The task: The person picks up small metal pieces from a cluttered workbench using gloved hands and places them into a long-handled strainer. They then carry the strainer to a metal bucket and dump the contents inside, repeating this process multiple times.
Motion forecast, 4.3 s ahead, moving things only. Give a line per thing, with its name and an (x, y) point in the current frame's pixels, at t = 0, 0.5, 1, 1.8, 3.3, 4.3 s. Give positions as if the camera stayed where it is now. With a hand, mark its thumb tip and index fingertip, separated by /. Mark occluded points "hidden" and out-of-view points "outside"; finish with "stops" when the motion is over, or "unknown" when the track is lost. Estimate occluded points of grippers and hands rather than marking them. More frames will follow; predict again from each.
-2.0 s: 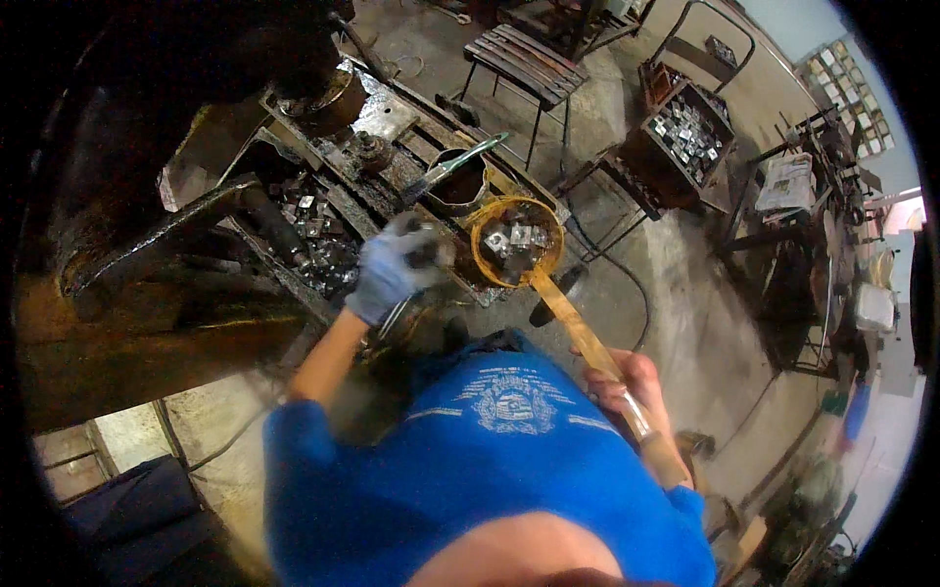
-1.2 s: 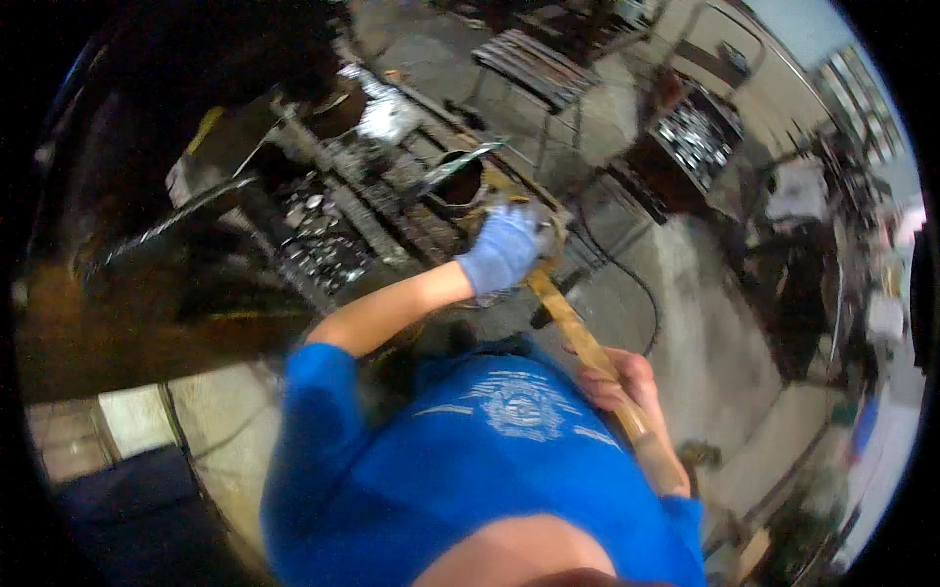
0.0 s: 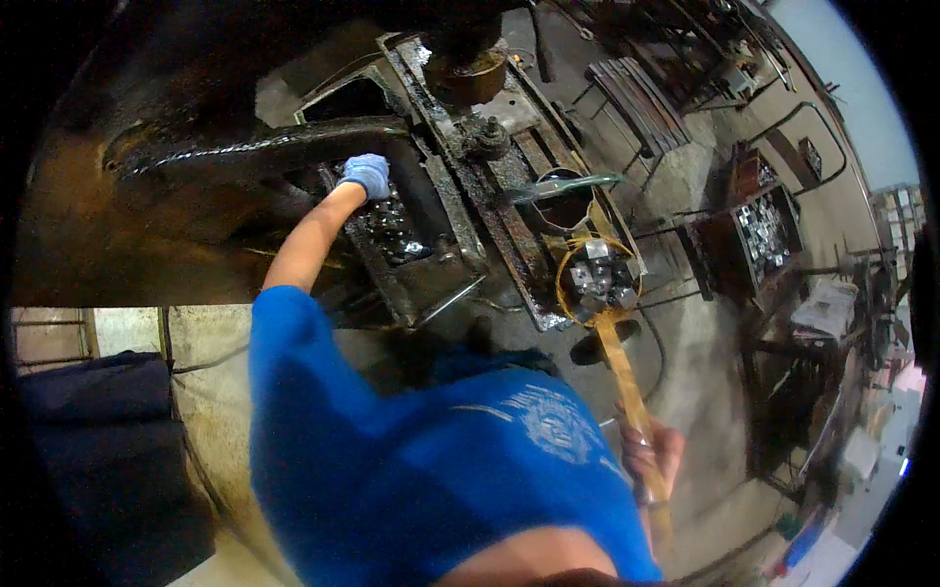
handful of small metal pieces: (376, 170) (375, 171) (474, 231) (576, 276) hidden hidden
handful of small metal pieces: hidden hidden hidden hidden (367, 187) (398, 191)
left hand: (381, 187)/(378, 176) (371, 191)/(379, 178) (482, 241)/(488, 216) (576, 288)/(585, 264) (419, 198)/(416, 171) (425, 196)/(418, 176)

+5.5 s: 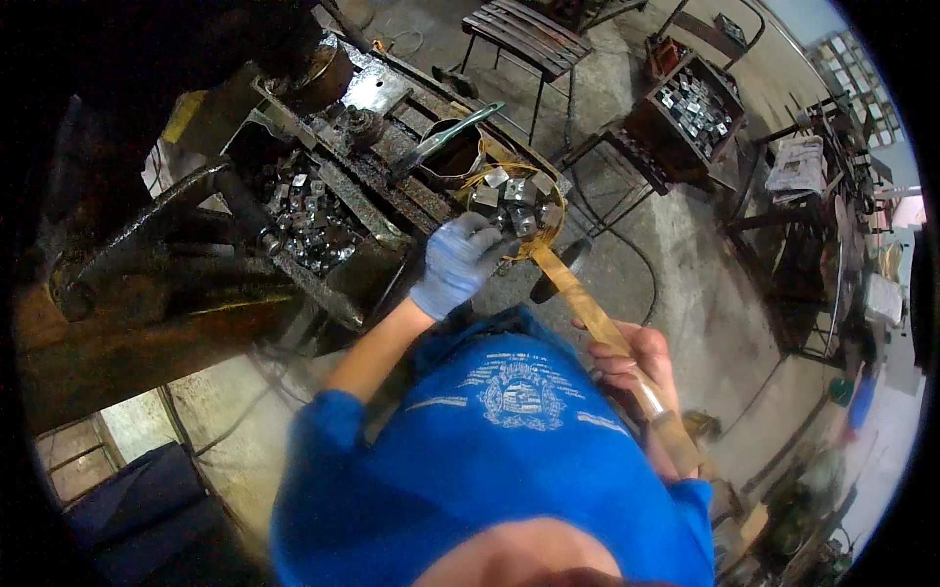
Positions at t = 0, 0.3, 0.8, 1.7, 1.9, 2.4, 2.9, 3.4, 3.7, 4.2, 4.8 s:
handful of small metal pieces: hidden hidden hidden hidden hidden (309, 212) (306, 216) (463, 232) (506, 213) (515, 214) hidden
left hand: (497, 248)/(495, 237) (512, 238)/(506, 225) (477, 238)/(489, 219) (459, 237)/(460, 217) (329, 220)/(318, 209) (322, 218)/(315, 213) (316, 225)/(310, 218) (482, 230)/(463, 227) (517, 212)/(499, 213) (519, 215)/(509, 213) (521, 236)/(511, 234)
right hand: (641, 332)/(582, 322) (641, 329)/(583, 318) (650, 317)/(583, 312) (661, 310)/(591, 314) (658, 317)/(591, 316) (647, 322)/(583, 316) (642, 325)/(581, 317) (641, 327)/(582, 317) (638, 329)/(579, 318) (641, 328)/(582, 314) (638, 321)/(580, 310)

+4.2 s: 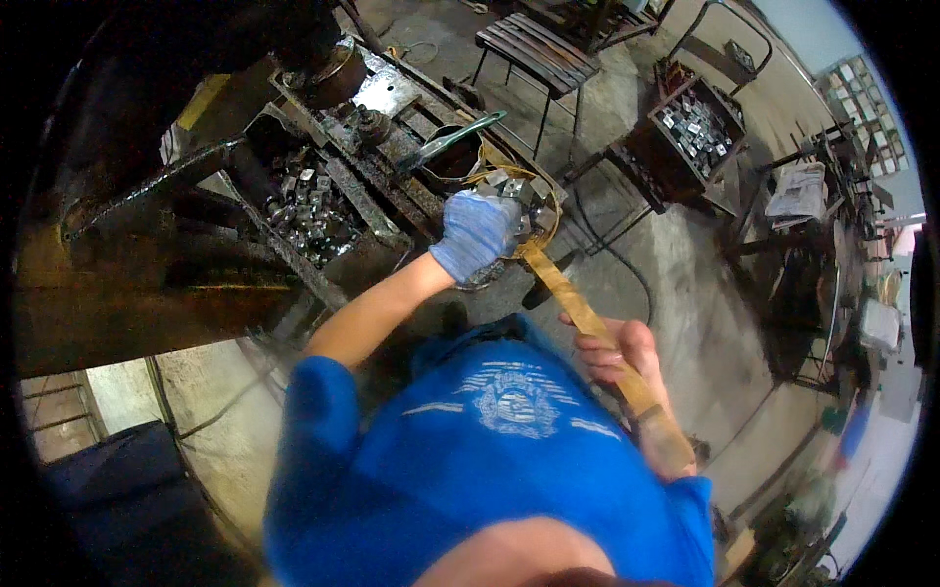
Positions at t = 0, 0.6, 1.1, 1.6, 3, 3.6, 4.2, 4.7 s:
long-handled strainer with wooden handle: (527, 251) (536, 253) (535, 254) (527, 261) (711, 525) (672, 521) (659, 501) (638, 495)
left hand: (515, 219)/(506, 216) (515, 237)/(505, 235) (562, 261)/(584, 265) (558, 279)/(576, 277) (672, 532)/(673, 538) (704, 493)/(705, 481) (688, 509)/(688, 509) (684, 513)/(685, 517)
right hand: (627, 330)/(570, 315) (625, 324)/(568, 312) (626, 337)/(581, 323) (589, 405)/(564, 373) (669, 569)/(676, 550) (635, 540)/(642, 530) (631, 509)/(635, 500) (614, 500)/(621, 489)

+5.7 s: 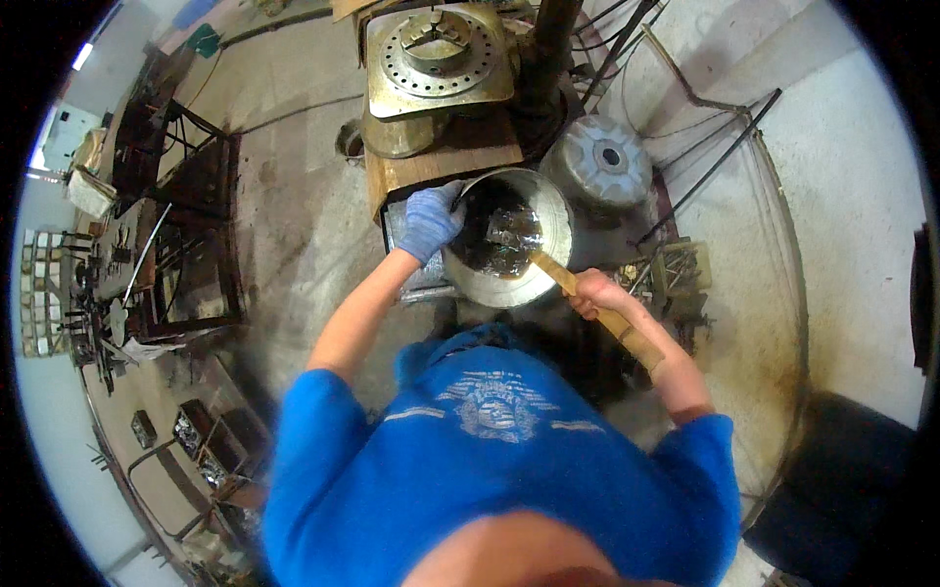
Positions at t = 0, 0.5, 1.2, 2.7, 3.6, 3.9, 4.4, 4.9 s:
long-handled strainer with wooden handle: (538, 258) (495, 281) (512, 261) (530, 271) (501, 272) (524, 256) (492, 269) (510, 278)
metal bucket: (507, 236) (501, 234) (502, 232) (497, 236) (490, 230) stops
left hand: (462, 201)/(461, 183) (451, 197)/(449, 181) (454, 197)/(453, 180) (451, 201)/(448, 182) stops
right hand: (571, 293)/(569, 293) (527, 318)/(522, 317) (531, 315)/(528, 318) (549, 300)/(548, 305) (537, 308)/(533, 312) (552, 310)/(550, 306) (547, 301)/(537, 306) (530, 310)/(529, 312)

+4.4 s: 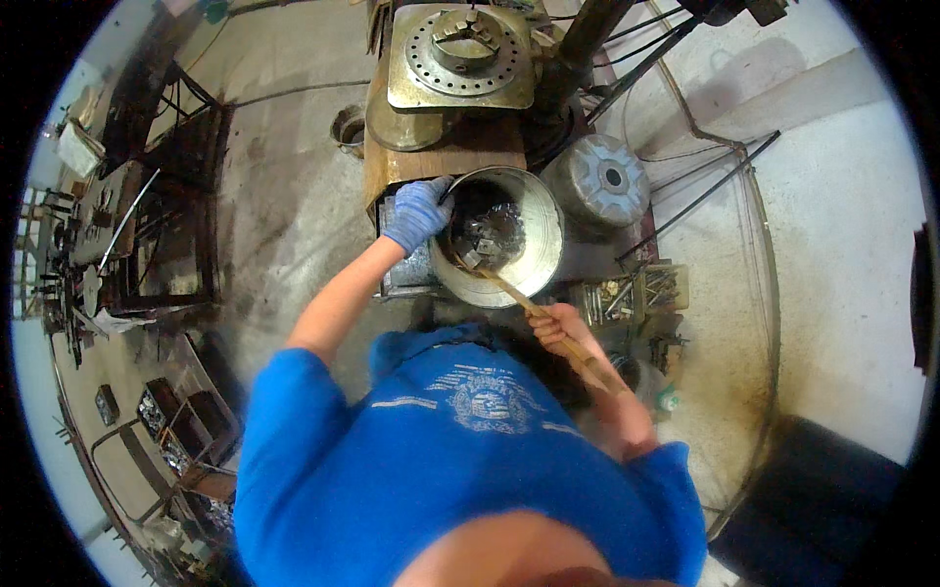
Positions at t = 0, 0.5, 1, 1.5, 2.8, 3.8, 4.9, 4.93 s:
long-handled strainer with wooden handle: (489, 274) (506, 284) (494, 273) (512, 285) (483, 252) (508, 260) stops
metal bucket: (496, 236) (499, 237) (493, 232) (495, 233) (469, 197) stops
left hand: (451, 196)/(452, 181) (453, 198)/(456, 181) (442, 195)/(441, 180) (448, 195)/(448, 180) (415, 178)/(412, 171) (419, 163)/(418, 160) stops
right hand: (539, 311)/(530, 314) (523, 318)/(521, 320) (528, 308)/(521, 316) (532, 318)/(526, 316) (543, 337)/(524, 331) (588, 341)/(574, 334) (599, 346)/(572, 343) (599, 346)/(572, 343)

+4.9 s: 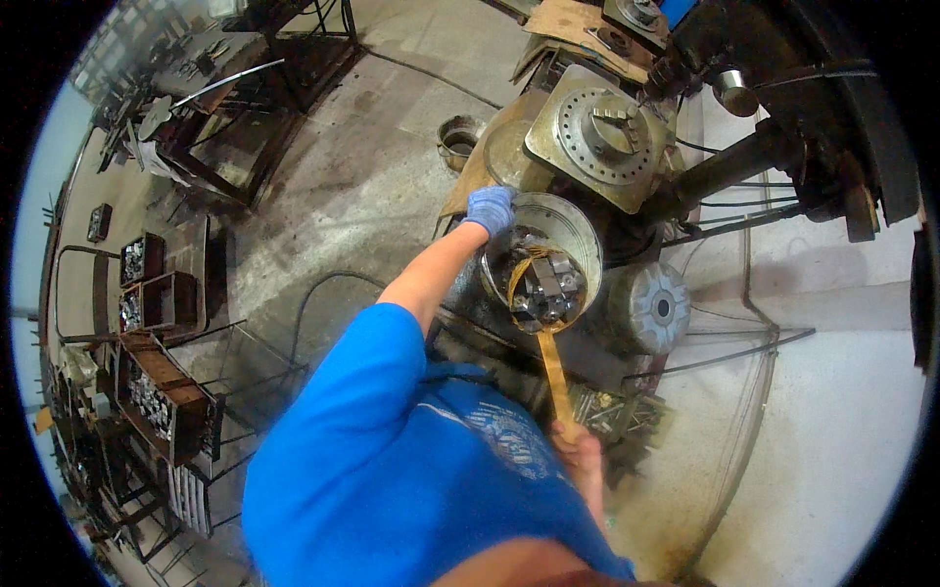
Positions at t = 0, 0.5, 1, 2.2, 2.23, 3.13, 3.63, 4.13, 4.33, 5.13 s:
long-handled strainer with wooden handle: (545, 336) (544, 337) (545, 337) (544, 337) (544, 337) (544, 337) (543, 331) (549, 328) (562, 323) (573, 330)
left hand: (515, 207)/(511, 201) (511, 207)/(511, 202) (511, 207)/(512, 200) (514, 208)/(512, 200) (515, 208)/(512, 200) (514, 207)/(513, 198) (522, 208)/(515, 199) (491, 202)/(491, 189) (505, 285)/(510, 285) (611, 370)/(628, 381)
right hand: (585, 444)/(562, 430) (585, 442)/(554, 425) (583, 443)/(560, 428) (583, 444)/(563, 430) (583, 444)/(563, 430) (582, 443)/(562, 432) (591, 439)/(566, 422) (608, 434)/(577, 411) (619, 449)/(586, 415) (611, 469)/(579, 433)

